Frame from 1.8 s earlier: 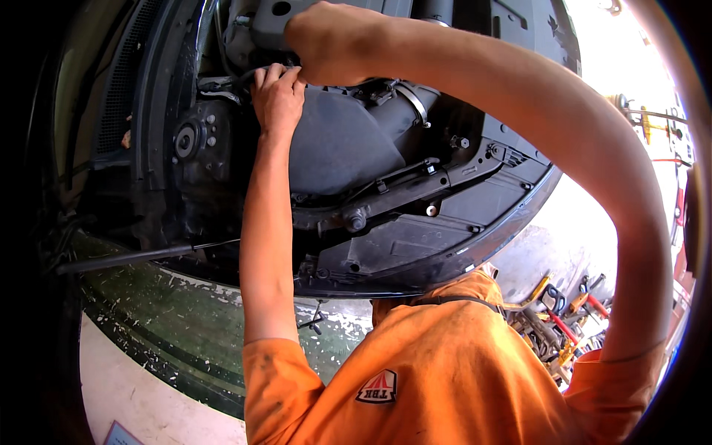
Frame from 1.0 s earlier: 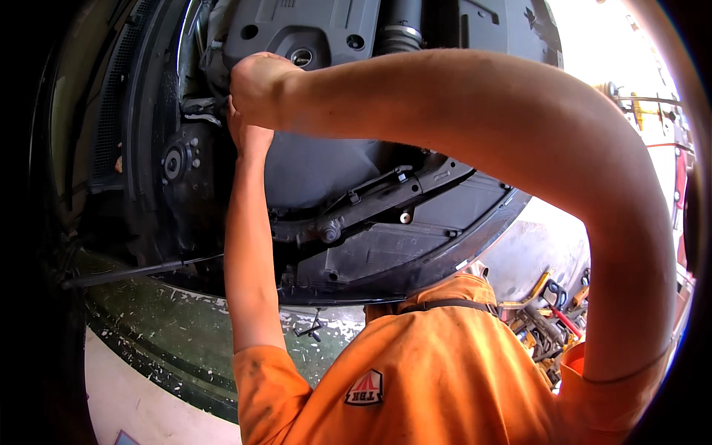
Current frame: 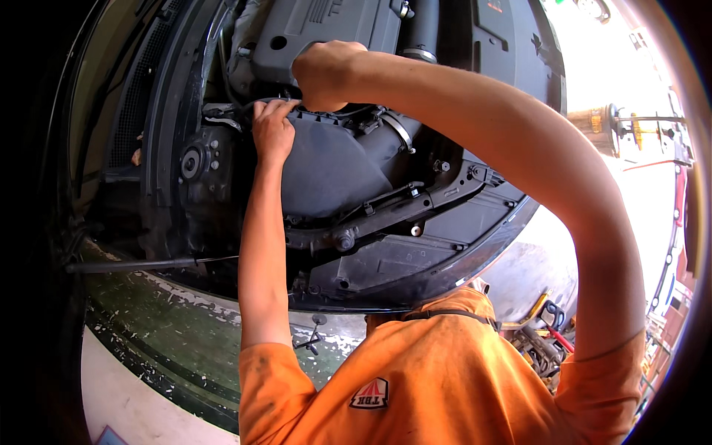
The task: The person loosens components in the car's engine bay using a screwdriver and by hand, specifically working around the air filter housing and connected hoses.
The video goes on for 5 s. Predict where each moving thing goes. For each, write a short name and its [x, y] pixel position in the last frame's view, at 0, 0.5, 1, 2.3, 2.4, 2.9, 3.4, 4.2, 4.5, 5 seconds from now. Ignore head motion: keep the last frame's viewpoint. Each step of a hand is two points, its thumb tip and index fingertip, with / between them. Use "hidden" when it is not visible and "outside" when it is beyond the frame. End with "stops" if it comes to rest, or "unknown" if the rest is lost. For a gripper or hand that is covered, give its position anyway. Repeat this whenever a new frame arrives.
left hand: [282, 115]/[294, 101] [286, 115]/[292, 105] [296, 112]/[291, 108] [288, 118]/[282, 110] [296, 112]/[290, 103] [292, 109]/[287, 103] [295, 110]/[293, 107] [289, 111]/[288, 114] stops
right hand: [324, 94]/[322, 89] [308, 103]/[319, 108] [305, 113]/[305, 112] [288, 130]/[294, 121] [306, 121]/[310, 118] [299, 107]/[299, 98] [294, 90]/[317, 76] [296, 100]/[312, 83] [296, 101]/[303, 84] [296, 113]/[282, 84]

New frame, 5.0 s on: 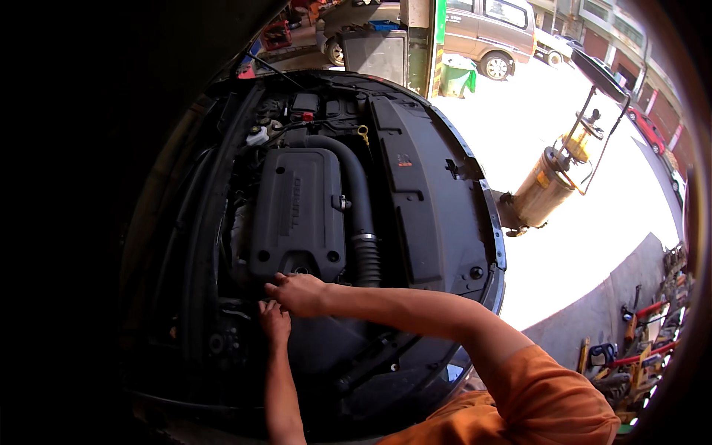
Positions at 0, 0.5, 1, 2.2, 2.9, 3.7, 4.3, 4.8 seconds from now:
green and yellow screwdriver: hidden hidden hidden hidden [280, 306] [283, 305] [285, 303] [333, 273]
right hand: [285, 307]/[272, 289] [286, 306]/[274, 293] [288, 306]/[275, 293] [284, 310]/[265, 294] [286, 302]/[272, 288] [297, 298]/[280, 284] [300, 297]/[286, 287] [352, 282]/[344, 267]

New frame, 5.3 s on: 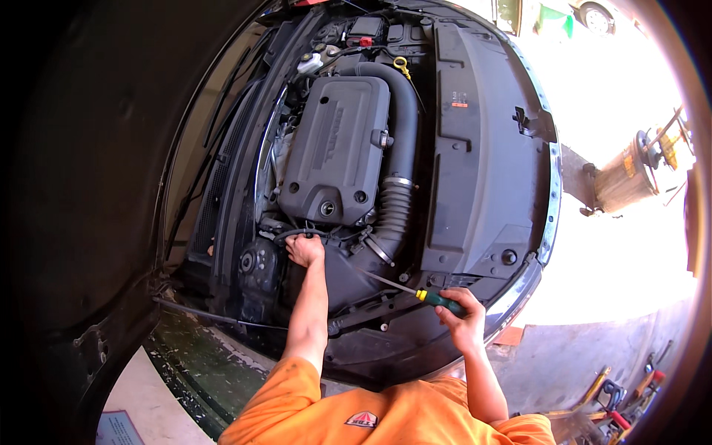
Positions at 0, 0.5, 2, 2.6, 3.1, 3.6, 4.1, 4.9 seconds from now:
green and yellow screwdriver: [422, 295] [441, 291] [283, 298] [299, 278] [302, 274] [298, 285] [306, 285] [308, 274]
left hand: [313, 236]/[307, 236] [313, 235]/[306, 239] [290, 279]/[295, 268] [308, 271]/[311, 262] [307, 279]/[306, 269] [316, 278]/[316, 276] stops
right hand: [439, 307]/[443, 295] [458, 300]/[462, 289] [293, 302]/[286, 296] [307, 286]/[312, 284] [317, 277]/[305, 267] [297, 292]/[311, 290] [311, 297]/[317, 288] [318, 283]/[311, 274]

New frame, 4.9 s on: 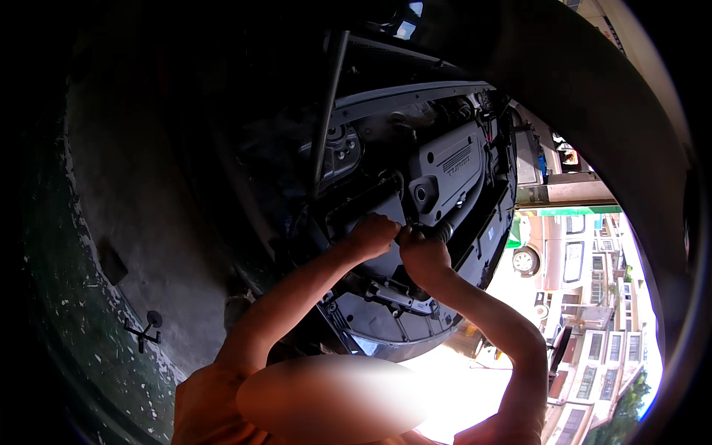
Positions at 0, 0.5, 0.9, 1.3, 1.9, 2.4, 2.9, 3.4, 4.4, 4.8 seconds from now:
left hand: [386, 238]/[391, 237] [383, 230]/[389, 231] [383, 232]/[388, 233] [382, 232]/[388, 234] [383, 232]/[385, 235] [386, 228]/[387, 229] [388, 227]/[386, 226] [388, 223]/[383, 225] [376, 219]/[377, 220] [376, 217]/[373, 220]
right hand: [411, 251]/[410, 238] [408, 246]/[410, 235] [408, 246]/[405, 230] [409, 249]/[408, 231] [410, 248]/[408, 238] [408, 254]/[413, 247] [418, 246]/[416, 238] [422, 241]/[428, 235] [418, 243]/[425, 229] [420, 240]/[423, 231]

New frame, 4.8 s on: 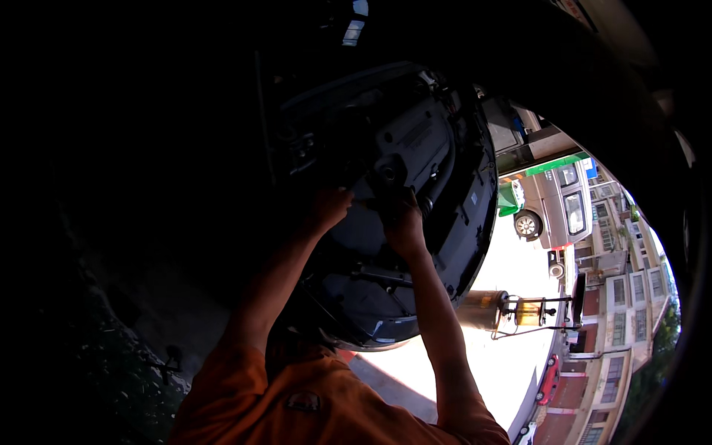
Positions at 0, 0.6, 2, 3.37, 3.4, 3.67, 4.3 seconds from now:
green and yellow screwdriver: [372, 204] [373, 200] [395, 196] [388, 171] [388, 172] hidden hidden
left hand: [345, 201]/[343, 204] [335, 198]/[333, 197] [314, 165]/[330, 159] [310, 174]/[311, 163] [309, 174]/[311, 163] [294, 173]/[295, 161] [321, 168]/[322, 160]
right hand: [384, 207]/[384, 198] [377, 203]/[379, 190] [395, 201]/[397, 197] [393, 155]/[383, 163] [393, 154]/[383, 164] [359, 155]/[356, 167] [364, 150]/[362, 155]

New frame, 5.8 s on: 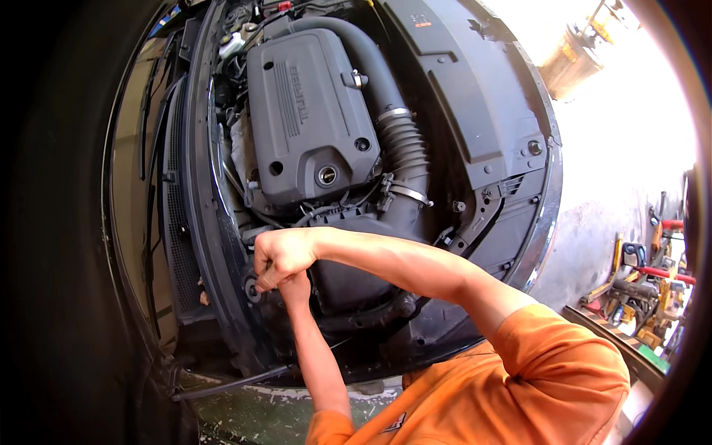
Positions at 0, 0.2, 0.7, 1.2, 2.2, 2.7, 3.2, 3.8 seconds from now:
green and yellow screwdriver: hidden hidden [326, 251] [324, 256] [258, 216] [300, 244] [304, 226] [310, 200]
left hand: [298, 253]/[283, 244] [304, 251]/[290, 242] [307, 246]/[293, 249] [305, 245]/[297, 249] [301, 238]/[296, 234] [302, 232]/[294, 227] [297, 232]/[294, 228] [302, 221]/[301, 219]
right hand: [263, 294]/[277, 287] [277, 274]/[283, 257] [335, 260]/[332, 245] [342, 270]/[329, 254] [308, 242]/[301, 241] [308, 229]/[322, 216] [311, 248]/[320, 236] [308, 199]/[306, 184]

